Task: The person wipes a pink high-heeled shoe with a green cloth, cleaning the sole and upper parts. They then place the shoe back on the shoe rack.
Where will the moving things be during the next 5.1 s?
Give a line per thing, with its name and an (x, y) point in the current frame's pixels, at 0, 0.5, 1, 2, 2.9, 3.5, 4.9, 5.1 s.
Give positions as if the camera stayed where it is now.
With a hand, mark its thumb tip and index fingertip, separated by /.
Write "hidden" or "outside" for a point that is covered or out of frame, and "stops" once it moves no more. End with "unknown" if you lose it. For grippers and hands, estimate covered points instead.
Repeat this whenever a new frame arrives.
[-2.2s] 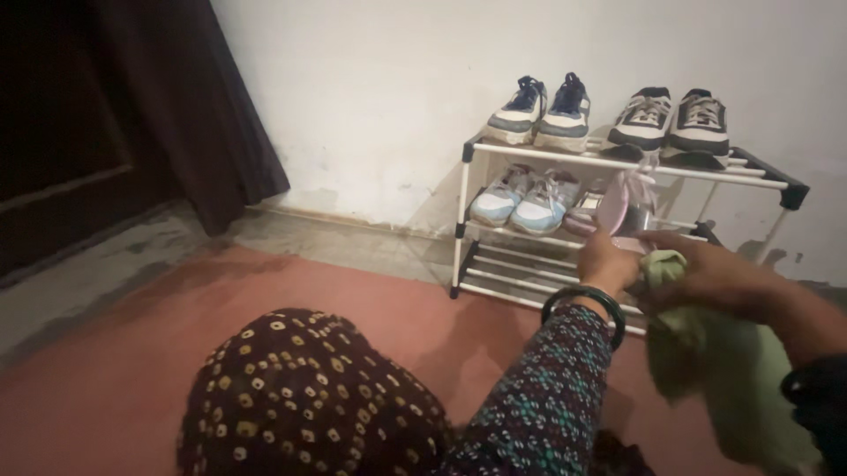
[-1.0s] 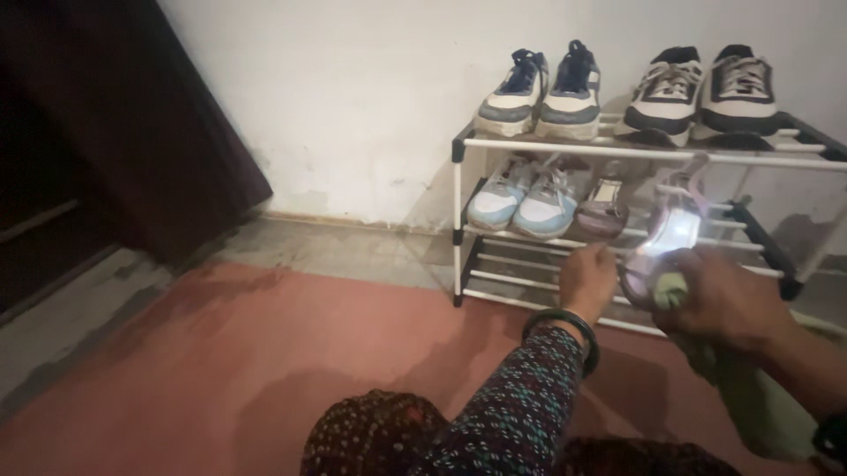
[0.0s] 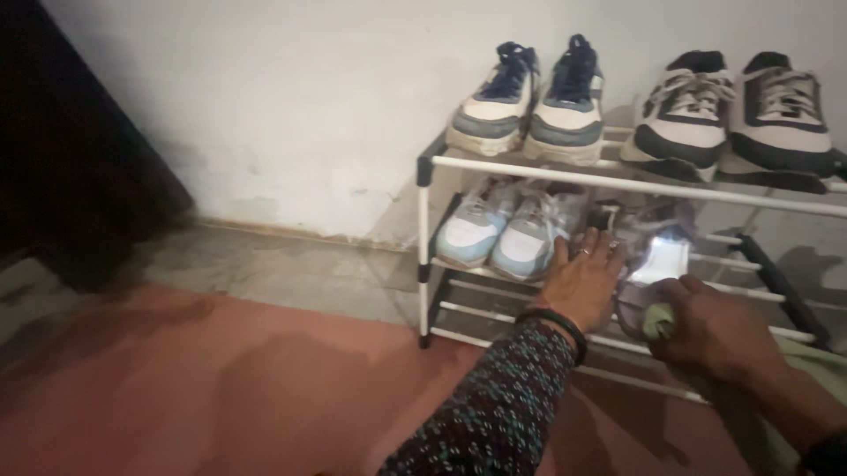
pink high-heeled shoe: (658, 264) (666, 254) (652, 237) (655, 237) (660, 250) (668, 259) (661, 260) (662, 255)
pink high-heeled shoe: (603, 222) (591, 225) (580, 224) (593, 221) (597, 229) stops
green cloth: (735, 397) (741, 371) (733, 344) (719, 349) (704, 376) (725, 424) (672, 420) (672, 420)
left hand: (603, 290)/(617, 242) (607, 291)/(623, 245) (623, 313)/(620, 264) (625, 279)/(635, 257) (637, 303)/(638, 255) (663, 310)/(641, 251) (627, 288)/(638, 255) (632, 297)/(639, 253)
right hand: (655, 346)/(654, 296) (665, 324)/(660, 273) (648, 305)/(652, 258) (653, 310)/(663, 265) (646, 305)/(679, 258) (686, 361)/(706, 359) (635, 301)/(671, 243) (640, 307)/(650, 256)

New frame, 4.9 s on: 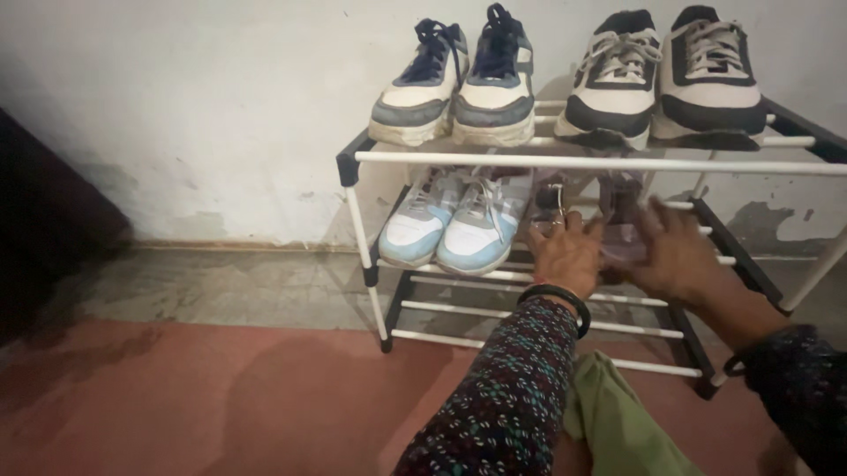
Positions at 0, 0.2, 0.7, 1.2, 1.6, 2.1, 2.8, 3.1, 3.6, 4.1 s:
pink high-heeled shoe: (625, 222) (626, 216) (681, 213) (684, 210) (682, 213) (698, 212) (696, 212) (700, 211) (690, 210) (688, 196)
pink high-heeled shoe: (549, 212) (551, 207) (615, 206) (617, 199) (618, 199) (629, 206) (634, 207) (622, 203) (626, 203) (606, 196)
left hand: (591, 256)/(601, 219) (597, 265)/(601, 217) (649, 262)/(662, 230) (653, 266)/(661, 227) (669, 289)/(657, 189) (667, 284)/(640, 214) (663, 279)/(637, 218) (653, 276)/(628, 215) (660, 282)/(628, 209) (613, 261)/(608, 201)
right hand: (600, 268)/(634, 203) (607, 273)/(614, 217) (666, 270)/(676, 234) (661, 265)/(678, 222) (658, 263)/(697, 226) (668, 256)/(729, 225) (670, 252)/(717, 236) (668, 259)/(724, 222) (657, 259)/(717, 216) (627, 250)/(641, 192)

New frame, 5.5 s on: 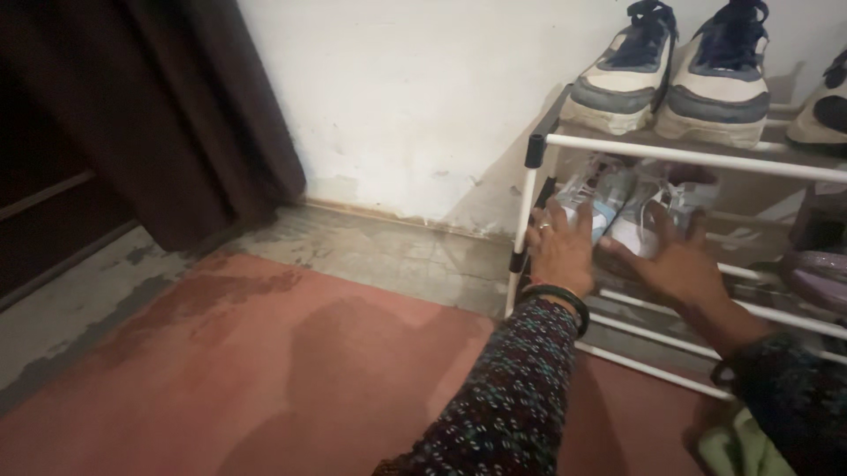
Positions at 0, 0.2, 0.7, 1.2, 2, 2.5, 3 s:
pink high-heeled shoe: (821, 258) (821, 258) (821, 258) (821, 258) outside outside outside
light blue and white sneaker: (586, 201) (591, 199) (613, 202) (620, 208) (632, 228) stops
light blue and white sneaker: (655, 216) (661, 210) (685, 215) (695, 225) (708, 251) stops
left hand: (589, 261)/(584, 197) (581, 245)/(588, 204) (615, 248)/(614, 217) (615, 272)/(620, 214) (828, 351)/(839, 257) outside outside
right hand: (610, 249)/(659, 207) (592, 256)/(614, 223) (632, 247)/(708, 225) (627, 267)/(705, 225) (839, 312)/outside outside outside

